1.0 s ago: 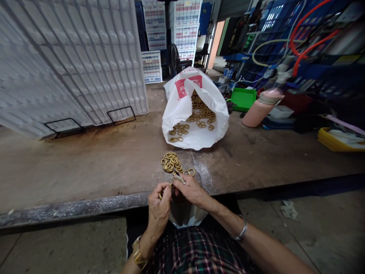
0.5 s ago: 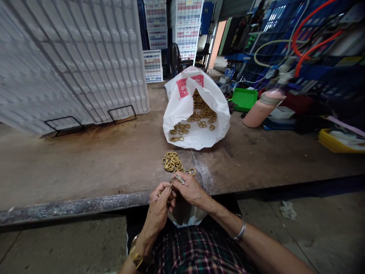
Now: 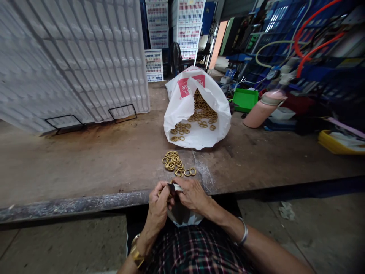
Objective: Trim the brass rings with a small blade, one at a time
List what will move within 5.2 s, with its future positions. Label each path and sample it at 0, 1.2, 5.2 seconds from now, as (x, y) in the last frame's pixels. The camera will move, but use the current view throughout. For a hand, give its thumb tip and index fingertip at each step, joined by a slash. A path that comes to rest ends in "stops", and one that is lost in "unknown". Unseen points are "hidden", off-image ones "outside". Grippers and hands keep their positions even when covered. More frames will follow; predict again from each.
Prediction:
small blade with white handle: (176, 187) (194, 170) (191, 175)
right hand: (180, 189)/(174, 188) (197, 172)/(194, 169) (196, 180)/(193, 172)

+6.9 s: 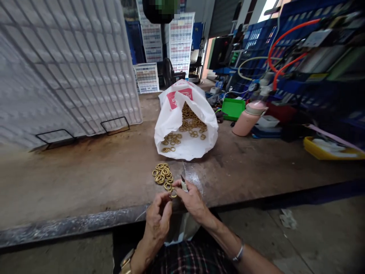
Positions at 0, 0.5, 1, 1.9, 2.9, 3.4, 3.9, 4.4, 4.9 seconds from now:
small blade with white handle: (184, 184) (178, 188) (178, 192) (185, 184) (179, 185) (175, 192) (173, 198) (170, 202) (170, 202)
brass ring: (173, 193) (167, 197) (169, 200) (168, 207) hidden hidden hidden hidden hidden
brass ring: (176, 185) (176, 185) (176, 185) (176, 185) (171, 197) (167, 199) (166, 199) (165, 198) (164, 201)
left hand: (169, 202)/(171, 195) (167, 198)/(168, 204) (169, 202)/(171, 209) (167, 207)/(171, 215) (168, 204)/(170, 197) (168, 200)/(168, 209) (163, 199)/(166, 207) (163, 199)/(165, 204) (162, 200)/(163, 208)
right hand: (176, 189)/(173, 187) (168, 192)/(168, 198) (170, 193)/(171, 200) (187, 187)/(184, 185) (173, 194)/(171, 192) (168, 195)/(171, 201) (174, 201)/(169, 202) (176, 205)/(169, 203) (175, 206)/(169, 202)

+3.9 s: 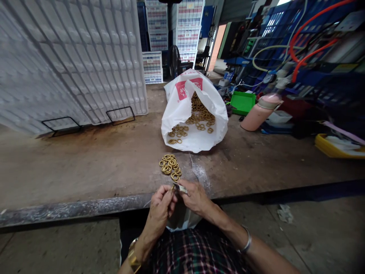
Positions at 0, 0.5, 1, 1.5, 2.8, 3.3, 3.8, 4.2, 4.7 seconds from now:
small blade with white handle: (181, 188) (177, 192) (177, 191) (178, 189) (175, 179) (183, 177) (180, 177) (182, 178) (174, 185)
bunch of brass rings: hidden hidden hidden hidden (159, 204) (158, 189) hidden hidden hidden
left hand: (172, 188)/(174, 195) (173, 188)/(173, 193) (171, 189)/(171, 197) (171, 193)/(172, 201) (160, 191)/(162, 195) (168, 180)/(166, 176) (172, 180)/(172, 187) (170, 181)/(171, 188) (170, 182)/(169, 188)
right hand: (181, 190)/(177, 191) (183, 195)/(176, 192) (182, 195)/(176, 192) (182, 193)/(176, 189) (178, 182)/(174, 178) (177, 176)/(176, 181) (172, 178)/(175, 183) (177, 177)/(176, 182) (178, 188)/(174, 185)

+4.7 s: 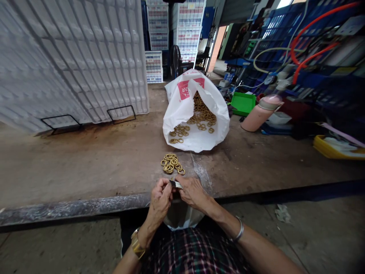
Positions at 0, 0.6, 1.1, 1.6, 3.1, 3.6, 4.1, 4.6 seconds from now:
small blade with white handle: (176, 184) (181, 174) (180, 182) (179, 181) (178, 178) (178, 185) (178, 176) (159, 163)
bunch of brass rings: hidden (164, 198) (164, 200) hidden (165, 202) (162, 204) (163, 209) (153, 203)
brass ring: (172, 180) (171, 184) (171, 187) (166, 187) (169, 186) (168, 186) (168, 190) (156, 194)
left hand: (173, 181)/(171, 187) (167, 182)/(168, 188) (168, 184)/(167, 186) (165, 183)/(166, 185) (169, 186)/(169, 190) (166, 186)/(166, 191) (165, 190)/(168, 197) (155, 188)/(155, 189)
right hand: (180, 187)/(176, 184) (173, 178)/(176, 189) (173, 180)/(173, 186) (171, 181)/(173, 188) (171, 179)/(173, 186) (174, 186)/(171, 186) (185, 181)/(178, 174) (165, 164)/(165, 165)

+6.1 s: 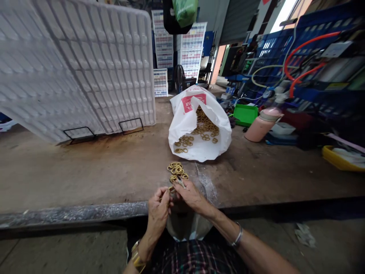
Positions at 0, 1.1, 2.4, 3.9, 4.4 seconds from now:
small blade with white handle: (181, 182) (177, 195) (177, 179) (188, 180) (186, 188)
left hand: (172, 189)/(172, 193) (173, 189)/(173, 195) (172, 193)/(173, 194) (176, 188)/(175, 189) (180, 195)/(180, 197)
right hand: (174, 183)/(177, 192) (183, 198)/(177, 198) (182, 182)/(178, 178) (179, 181)/(177, 184) (178, 187)/(179, 194)

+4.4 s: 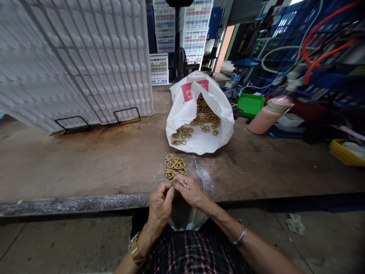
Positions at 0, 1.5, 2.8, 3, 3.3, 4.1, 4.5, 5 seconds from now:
small blade with white handle: (182, 182) (184, 176) (173, 158) (168, 153) (168, 153) (169, 152) (182, 173) (186, 181)
bunch of brass rings: hidden (169, 203) (161, 206) (158, 207) (157, 205) (159, 205) (161, 194) (165, 196)
brass ring: (172, 185) (174, 185) (163, 190) (163, 188) hidden hidden hidden hidden
brass ring: (169, 157) (169, 157) hidden hidden hidden hidden (174, 182) (176, 187)
left hand: (175, 189)/(175, 191) (173, 186)/(174, 192) (164, 188)/(165, 193) (162, 189)/(163, 187) (160, 188)/(160, 193) (163, 186)/(164, 191) (173, 190)/(173, 178) (177, 188)/(176, 192)
right hand: (173, 181)/(175, 187) (175, 180)/(176, 188) (177, 162)/(174, 159) (170, 156)/(171, 155) (169, 156)/(171, 155) (170, 156)/(170, 153) (176, 183)/(177, 182) (177, 184)/(181, 192)

